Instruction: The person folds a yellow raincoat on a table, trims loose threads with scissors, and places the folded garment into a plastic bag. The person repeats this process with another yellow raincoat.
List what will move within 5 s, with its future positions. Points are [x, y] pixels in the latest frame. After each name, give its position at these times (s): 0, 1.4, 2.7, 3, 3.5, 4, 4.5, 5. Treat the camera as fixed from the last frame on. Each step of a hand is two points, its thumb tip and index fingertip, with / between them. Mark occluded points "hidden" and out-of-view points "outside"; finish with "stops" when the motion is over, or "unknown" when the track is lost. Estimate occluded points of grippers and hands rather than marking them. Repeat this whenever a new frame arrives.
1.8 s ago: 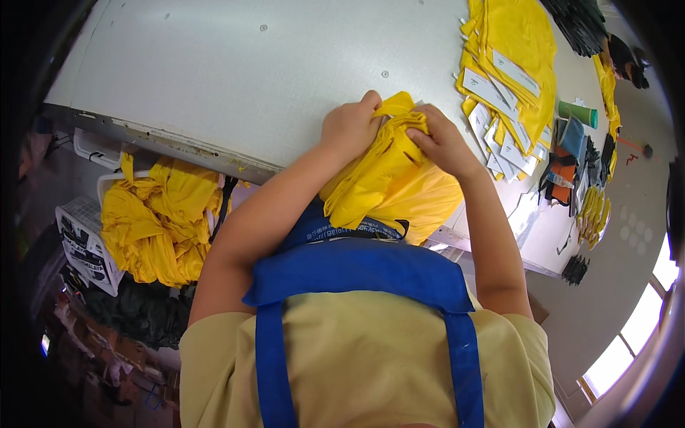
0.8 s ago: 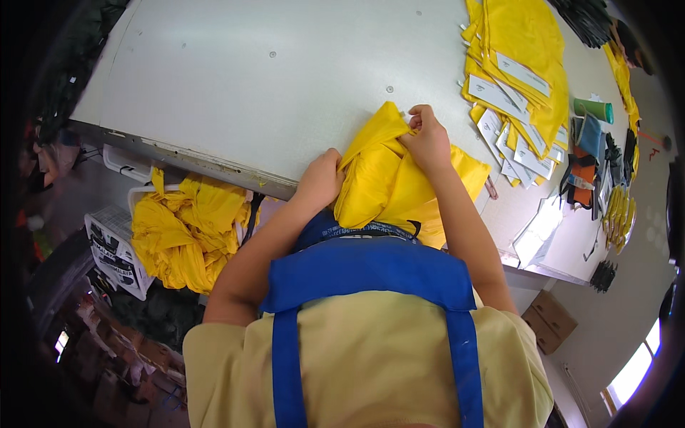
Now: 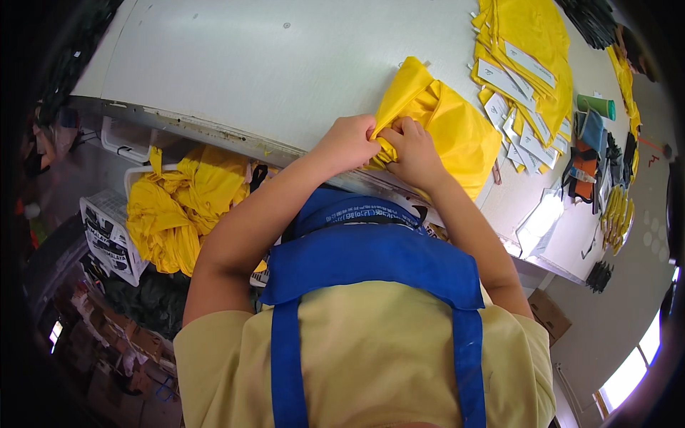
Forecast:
yellow pouch with folded raincoat: [437, 128] [431, 136] [439, 131] [437, 131] [436, 134] [435, 126] [432, 143] [522, 280]
left hand: [374, 143]/[371, 141] [398, 122]/[397, 99] [399, 119]/[394, 115] [395, 120]/[390, 114] [394, 116]/[389, 108] [383, 159]/[376, 158] [372, 131]/[362, 108] [469, 324]/[511, 307]
right hand: [388, 165]/[377, 138] [423, 96]/[432, 78] [386, 149]/[397, 112] [397, 148]/[407, 126] [385, 159]/[386, 152] [393, 146]/[398, 141] [435, 100]/[446, 97] [506, 308]/[522, 290]

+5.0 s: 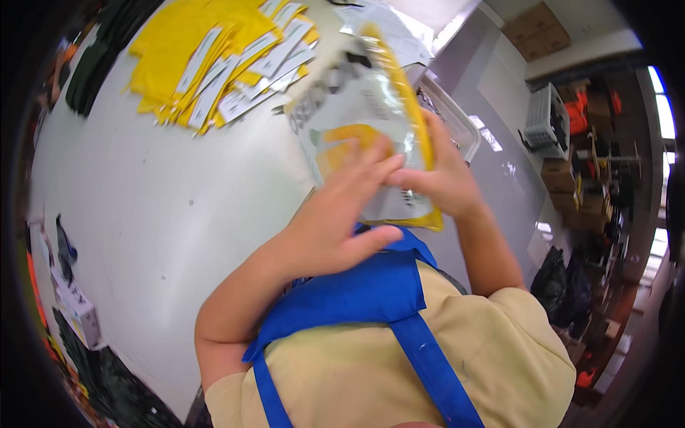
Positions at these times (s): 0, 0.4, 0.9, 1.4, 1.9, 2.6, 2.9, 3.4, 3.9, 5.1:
yellow pouch with folded raincoat: [364, 134] [473, 133] [431, 145] hidden hidden hidden hidden hidden hidden hidden
yellow hooded raincoat: hidden hidden hidden [327, 378] [325, 387] outside outside outside hidden [68, 230]
left hand: [391, 235]/[395, 161] [451, 188]/[457, 157] [345, 269]/[331, 265] [316, 329]/[312, 346] [344, 364]/[351, 364] [363, 380]/[353, 381] [355, 364]/[354, 376] [363, 378]/[348, 385] unknown
right hand: [393, 169]/[404, 115] [509, 157]/[502, 154] [424, 184]/[419, 177] [377, 220]/[375, 214] [348, 272]/[348, 264] [289, 416]/[285, 414] [271, 426]/[277, 425] outside unknown

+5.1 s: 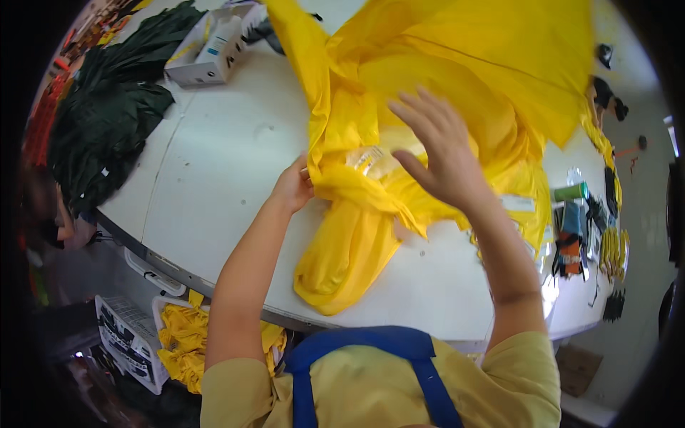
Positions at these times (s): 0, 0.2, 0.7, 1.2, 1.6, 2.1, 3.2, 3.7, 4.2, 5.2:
yellow hooded raincoat: [423, 112] [417, 154] [405, 168] [406, 200] [398, 199] [394, 199] [392, 202] stops
pink thread snips: [496, 305] [496, 305] [496, 305] [497, 297] [501, 288] [425, 189] [406, 199] [390, 207] [385, 204] [379, 201]
left hand: [307, 149]/[324, 154] [329, 218]/[323, 209] [340, 284]/[345, 259] [347, 198]/[329, 175] [312, 195]/[293, 188] [354, 199]/[353, 196] [363, 198]/[362, 199] [363, 203]/[360, 202] [365, 200]/[362, 201] [360, 182]/[358, 185]
right hand: [408, 125]/[406, 76] [423, 264]/[441, 248] [387, 279]/[380, 274] [496, 302]/[503, 294] [497, 293]/[498, 284] [431, 209]/[422, 194] [411, 204]/[399, 212] [391, 217]/[393, 206] [387, 214]/[388, 205] [381, 210]/[382, 202]

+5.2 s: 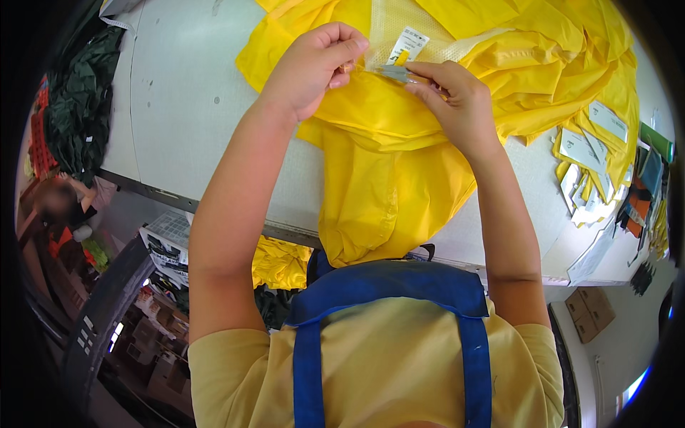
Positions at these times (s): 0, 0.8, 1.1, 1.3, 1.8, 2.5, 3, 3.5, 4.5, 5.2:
yellow hooded raincoat: [428, 75] [427, 71] [427, 71] [427, 71] [427, 71] [400, 58] [436, 77] [442, 132] [430, 86] [435, 162]
pink thread snips: [402, 75] [387, 67] [499, 91] [551, 144] [542, 129] [370, 79] [470, 212] [544, 193] hidden [523, 268]
left hand: [365, 41]/[363, 47] [337, 35]/[337, 42] [156, 99]/[161, 95] [152, 160]/[148, 163] [237, 101]/[236, 95] [275, 77]/[294, 48] [332, 189]/[332, 171] [253, 212]/[323, 176] [329, 220]/[352, 206] [292, 277]/[297, 246]
right hand: [410, 87]/[411, 72] [402, 78]/[403, 64] [500, 104]/[504, 88] [545, 150]/[549, 143] [530, 131]/[527, 118] [379, 91]/[380, 74] [461, 208]/[454, 201] [574, 199]/[562, 159] [580, 228]/[583, 217] [390, 280]/[392, 247]

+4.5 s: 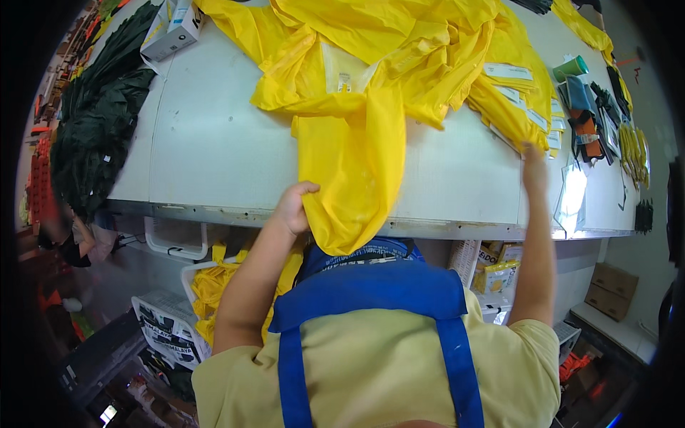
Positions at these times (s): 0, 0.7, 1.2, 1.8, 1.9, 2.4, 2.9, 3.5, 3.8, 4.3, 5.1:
yellow hooded raincoat: [364, 75] [368, 87] [363, 89] [368, 79] [367, 84] [380, 106] [378, 113] [382, 118] [378, 119] [382, 124] [382, 118]
left hand: [317, 177]/[333, 175] [288, 195]/[294, 163] [348, 175]/[350, 147] [354, 203]/[351, 171] [345, 231]/[346, 202] [305, 196]/[300, 197] [303, 169]/[291, 179] [377, 241]/[371, 227] [372, 242]/[375, 234] [371, 244]/[378, 229] [336, 211]/[340, 185]
right hand: [531, 154]/[530, 148] [374, 209]/[365, 169] [373, 176]/[357, 159] [443, 166]/[441, 157] [445, 193]/[443, 188] [452, 174]/[462, 159] [391, 234]/[383, 226] [453, 203]/[454, 202] [458, 186]/[461, 187] [442, 186]/[456, 171] [372, 120]/[380, 117]

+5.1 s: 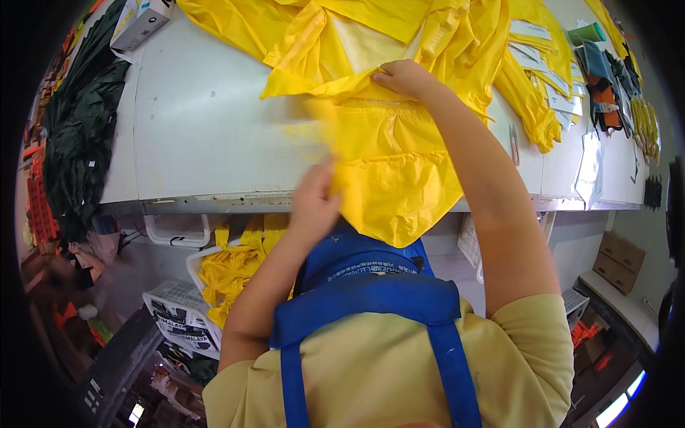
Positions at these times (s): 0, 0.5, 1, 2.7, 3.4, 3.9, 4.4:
yellow hooded raincoat: [385, 75] [391, 75] [394, 68] [384, 52] [383, 40] [383, 31] [382, 24]
left hand: [343, 189]/[344, 158] [384, 162]/[398, 140] [375, 142]/[375, 109] [381, 142]/[377, 138] [380, 116]/[376, 109] [369, 96]/[368, 88] [362, 99]/[355, 88]
right hand: [374, 79]/[382, 75] [470, 160]/[493, 153] [390, 175]/[375, 146] [401, 162]/[394, 146] [408, 122]/[406, 109] [415, 109]/[419, 99] [425, 96]/[425, 79]

